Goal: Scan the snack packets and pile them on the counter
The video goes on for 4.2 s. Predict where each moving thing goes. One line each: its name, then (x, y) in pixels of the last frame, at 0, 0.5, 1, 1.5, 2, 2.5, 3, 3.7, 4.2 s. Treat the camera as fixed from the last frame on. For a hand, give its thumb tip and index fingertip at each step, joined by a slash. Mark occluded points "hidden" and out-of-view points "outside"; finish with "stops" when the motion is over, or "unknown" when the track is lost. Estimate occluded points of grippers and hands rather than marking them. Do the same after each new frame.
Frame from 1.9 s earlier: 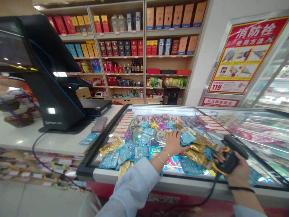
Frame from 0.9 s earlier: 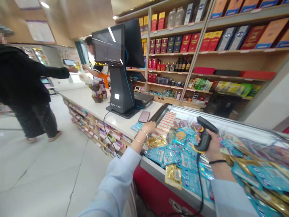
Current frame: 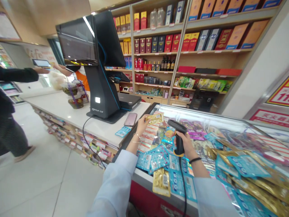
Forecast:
black handheld barcode scanner: (179, 137) (178, 138) (182, 137) (252, 153) outside outside outside outside (190, 137)
gold snack packet: (155, 119) (156, 119) (157, 121) (174, 119) (268, 158) (279, 175) (275, 173) (263, 171) hidden
left hand: (150, 120)/(150, 116) (150, 120)/(151, 115) (151, 123)/(152, 120) (168, 118)/(167, 114) (242, 150)/(246, 142) (260, 174)/(253, 160) (260, 176)/(250, 159) (179, 126)/(176, 118) (159, 137)/(160, 137)
right hand: (176, 131)/(174, 136) (174, 133)/(173, 136) (181, 130)/(176, 133) (260, 146)/(243, 142) outside outside outside outside (190, 130)/(187, 132)

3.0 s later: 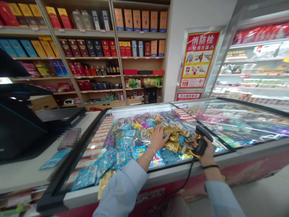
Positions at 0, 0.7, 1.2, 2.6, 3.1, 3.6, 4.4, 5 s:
black handheld barcode scanner: (201, 142) (176, 129) (128, 130) (126, 136) (124, 137) (121, 140) (123, 139) (138, 133)
gold snack packet: (171, 130) (164, 132) hidden hidden hidden hidden hidden hidden
blue snack packet: hidden hidden hidden (104, 136) (96, 130) (96, 127) (100, 129) (115, 127)
left hand: (169, 135)/(165, 128) (118, 125)/(116, 119) (106, 143)/(108, 143) (102, 132)/(100, 135) (105, 132)/(102, 130) (100, 131)/(99, 129) (102, 133)/(101, 129) (119, 128)/(112, 117)
right hand: (203, 137)/(198, 137) (177, 125)/(173, 124) (126, 125)/(125, 127) (125, 129)/(124, 131) (122, 130)/(120, 135) (117, 135)/(118, 138) (119, 133)/(118, 136) (136, 126)/(135, 128)

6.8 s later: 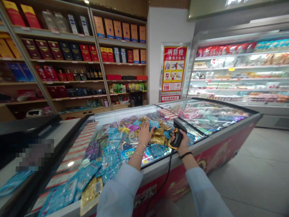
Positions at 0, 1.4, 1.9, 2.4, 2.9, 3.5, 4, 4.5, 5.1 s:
black handheld barcode scanner: (177, 134) (110, 139) (107, 142) (106, 142) (107, 142) (137, 125) (175, 129) (176, 130) (177, 131)
blue snack packet: (154, 124) (143, 127) (143, 127) (143, 127) (143, 127) hidden hidden hidden hidden
blue snack packet: (59, 198) (60, 197) (76, 136) (78, 134) (82, 134) (106, 123) (142, 129) (144, 131) (143, 133)
left hand: (154, 127)/(150, 122) (59, 207)/(64, 187) (81, 133)/(79, 133) (82, 136)/(79, 130) (83, 136)/(80, 131) (110, 123)/(106, 120) (146, 132)/(141, 124) (147, 134)/(141, 127) (148, 136)/(138, 127)
right hand: (179, 131)/(176, 131) (106, 133)/(104, 138) (103, 135)/(101, 139) (102, 136)/(101, 142) (103, 137)/(102, 142) (137, 119)/(134, 121) (176, 125)/(173, 125) (178, 127)/(175, 126) (178, 127)/(175, 127)

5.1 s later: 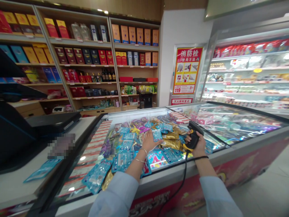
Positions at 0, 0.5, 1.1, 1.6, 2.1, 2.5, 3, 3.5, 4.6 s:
black handheld barcode scanner: (194, 136) (194, 137) (169, 125) (127, 134) (127, 135) (129, 135) (123, 139) stops
blue snack packet: (157, 135) (156, 136) (150, 134) stops
blue snack packet: hidden hidden hidden hidden hidden hidden (108, 134) (98, 128) (89, 125)
left hand: (162, 138)/(151, 129) (163, 140)/(151, 130) (128, 115)/(125, 113) (106, 138)/(107, 134) (117, 138)/(120, 135) (109, 135)/(113, 135) (112, 138)/(104, 136) (97, 131)/(93, 124) (88, 129)/(90, 124)
right hand: (196, 132)/(192, 132) (196, 132)/(192, 132) (169, 121)/(165, 120) (124, 128)/(124, 130) (124, 129)/(124, 131) (126, 129)/(126, 131) (119, 132)/(119, 134) (120, 132)/(119, 135) (119, 134)/(119, 137)

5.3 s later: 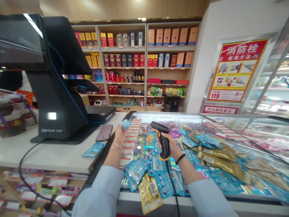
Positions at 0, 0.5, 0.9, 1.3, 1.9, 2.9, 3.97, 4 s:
black handheld barcode scanner: (163, 140) (185, 134) (268, 160) outside (287, 177) (192, 136) (160, 139) (159, 138)
blue snack packet: (125, 124) (143, 121) (200, 131) (218, 146) (215, 146) (219, 145) hidden hidden
left hand: (124, 124)/(124, 123) (143, 123)/(138, 117) (194, 129)/(187, 124) (204, 147)/(205, 143) (206, 150)/(203, 142) (137, 138)/(138, 136) (127, 121)/(127, 121) (126, 121)/(126, 120)
right hand: (161, 133)/(158, 135) (185, 127)/(179, 128) (275, 154)/(259, 149) outside/(281, 170) (288, 168)/(278, 168) (192, 129)/(186, 130) (155, 132)/(155, 137) (154, 133)/(154, 138)

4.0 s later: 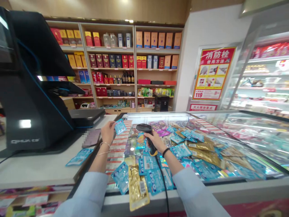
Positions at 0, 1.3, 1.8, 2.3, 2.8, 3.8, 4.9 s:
black handheld barcode scanner: (149, 138) (148, 138) (159, 133) (221, 127) (246, 151) (264, 151) (187, 164)
blue snack packet: (120, 127) (117, 125) (122, 124) (170, 122) (196, 138) (195, 140) (195, 140)
blue snack packet: (121, 177) (121, 177) (121, 177) (121, 177) (121, 177) (121, 177) (125, 163)
left hand: (116, 123)/(116, 123) (112, 122)/(112, 121) (119, 127)/(118, 126) (167, 123)/(164, 119) (196, 144)/(190, 135) (198, 140)/(189, 131) (123, 175)/(123, 161)
right hand: (143, 133)/(144, 138) (143, 135)/(144, 139) (158, 125)/(156, 129) (222, 120)/(216, 121) (249, 144)/(243, 144) (269, 148)/(259, 145) (186, 160)/(179, 157)

